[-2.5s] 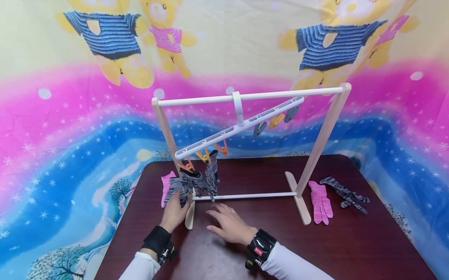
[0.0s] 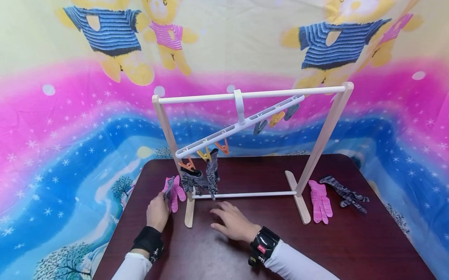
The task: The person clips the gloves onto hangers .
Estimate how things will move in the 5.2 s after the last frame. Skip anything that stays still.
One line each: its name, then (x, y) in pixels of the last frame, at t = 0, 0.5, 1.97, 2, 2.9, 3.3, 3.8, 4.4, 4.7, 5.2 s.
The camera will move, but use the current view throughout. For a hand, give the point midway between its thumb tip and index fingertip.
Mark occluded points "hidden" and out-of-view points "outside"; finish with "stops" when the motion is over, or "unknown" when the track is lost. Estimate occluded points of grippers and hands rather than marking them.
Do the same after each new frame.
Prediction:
gray striped glove: (169, 195) (167, 189) (163, 198) (163, 198) (171, 202) (183, 205) (196, 204) (207, 204) (211, 202) (219, 198)
left hand: (167, 198) (164, 195) (161, 206) (161, 206) (167, 214) (177, 216) (192, 213) (204, 213) (208, 211) (216, 207)
right hand: (213, 219) (215, 218) (225, 220) (226, 220) (231, 216) (234, 215) (237, 212) (241, 209) (243, 206) (244, 197)

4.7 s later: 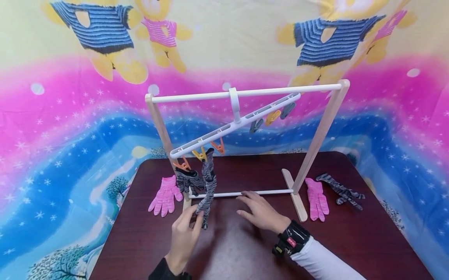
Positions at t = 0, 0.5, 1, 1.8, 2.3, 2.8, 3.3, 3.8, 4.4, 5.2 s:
gray striped glove: (206, 202) (215, 198) (217, 194) (217, 188) (218, 186) (219, 184) (220, 179) (219, 178) stops
left hand: (204, 211) (212, 207) (215, 203) (217, 196) (218, 195) (220, 193) (221, 188) stops
right hand: (239, 205) (240, 196) (239, 184) (231, 160) (223, 146) (216, 145) stops

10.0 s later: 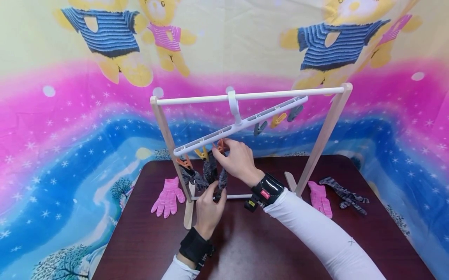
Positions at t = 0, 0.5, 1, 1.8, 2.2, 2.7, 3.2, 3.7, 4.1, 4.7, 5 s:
left hand: (224, 186) (224, 188) (224, 191) (224, 195) (224, 197) (224, 200) (225, 203) (227, 206) (231, 208) (239, 214) (242, 215)
right hand: (219, 151) (220, 147) (227, 150) (237, 162) (239, 170) (242, 180) (246, 187) (249, 194) (254, 199) (263, 200) (272, 200)

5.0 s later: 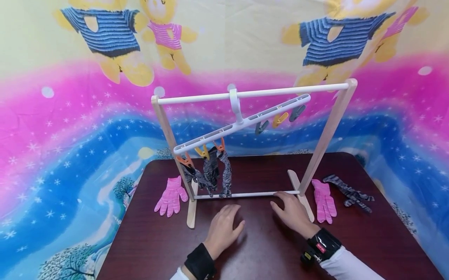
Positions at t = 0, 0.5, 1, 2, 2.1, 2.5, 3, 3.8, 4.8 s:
left hand: (244, 214) (250, 212) (255, 212) (267, 222) (267, 223) (266, 224) (267, 225) (265, 220) (263, 213)
right hand: (275, 199) (288, 199) (301, 196) (320, 195) (321, 196) (323, 204) (326, 206) (330, 205) (327, 194)

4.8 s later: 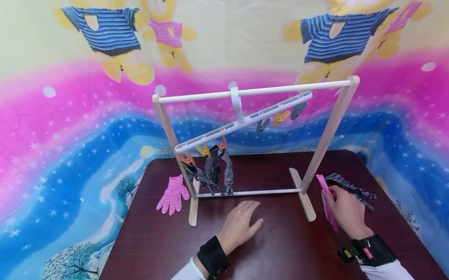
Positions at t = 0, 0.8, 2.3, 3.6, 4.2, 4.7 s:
pink glove: (327, 201) (322, 199) (301, 191) (290, 181) (283, 178) (280, 175)
left hand: (264, 211) (264, 205) (264, 180) (261, 155) unknown
right hand: (329, 192) (325, 188) (301, 180) (290, 171) (282, 168) (280, 166)

